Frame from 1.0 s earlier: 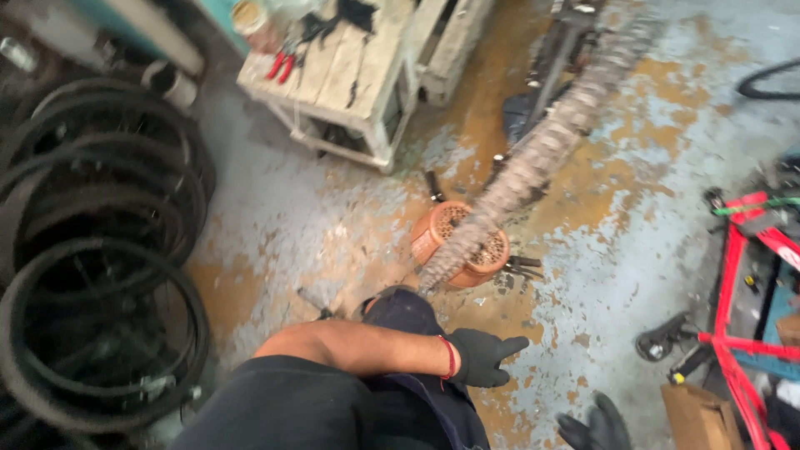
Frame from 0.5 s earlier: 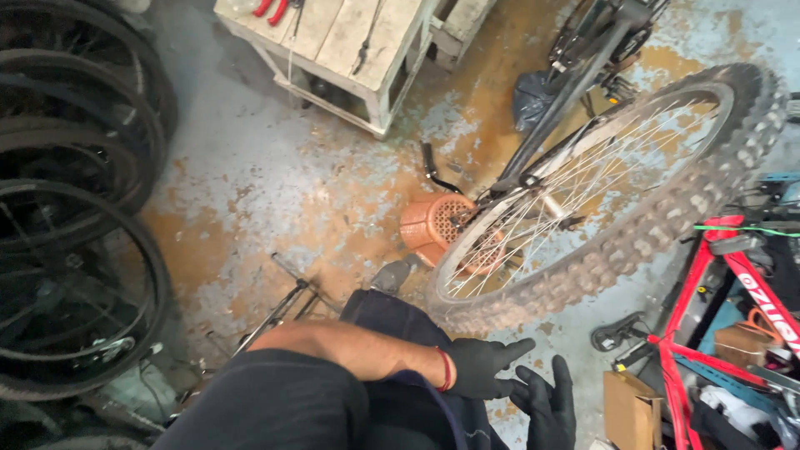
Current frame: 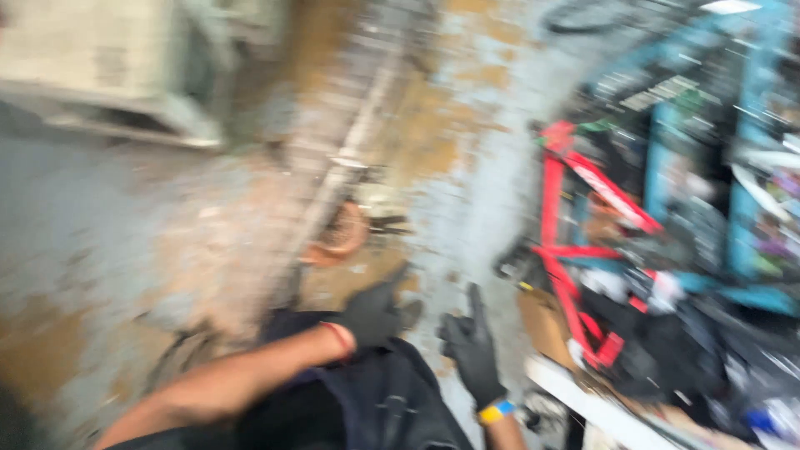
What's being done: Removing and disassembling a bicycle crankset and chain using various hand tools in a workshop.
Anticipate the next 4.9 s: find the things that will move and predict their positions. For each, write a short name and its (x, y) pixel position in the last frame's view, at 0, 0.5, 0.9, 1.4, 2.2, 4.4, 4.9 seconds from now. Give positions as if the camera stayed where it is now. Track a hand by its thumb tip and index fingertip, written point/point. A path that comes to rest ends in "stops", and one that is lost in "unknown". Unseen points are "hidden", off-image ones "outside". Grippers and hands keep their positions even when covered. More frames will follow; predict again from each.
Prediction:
left hand: (408, 308)/(408, 264) (568, 295)/(583, 248) (582, 177)/(582, 133) outside outside unknown
right hand: (450, 319)/(478, 288) (573, 341)/(574, 329) (594, 223)/(600, 210) outside outside unknown

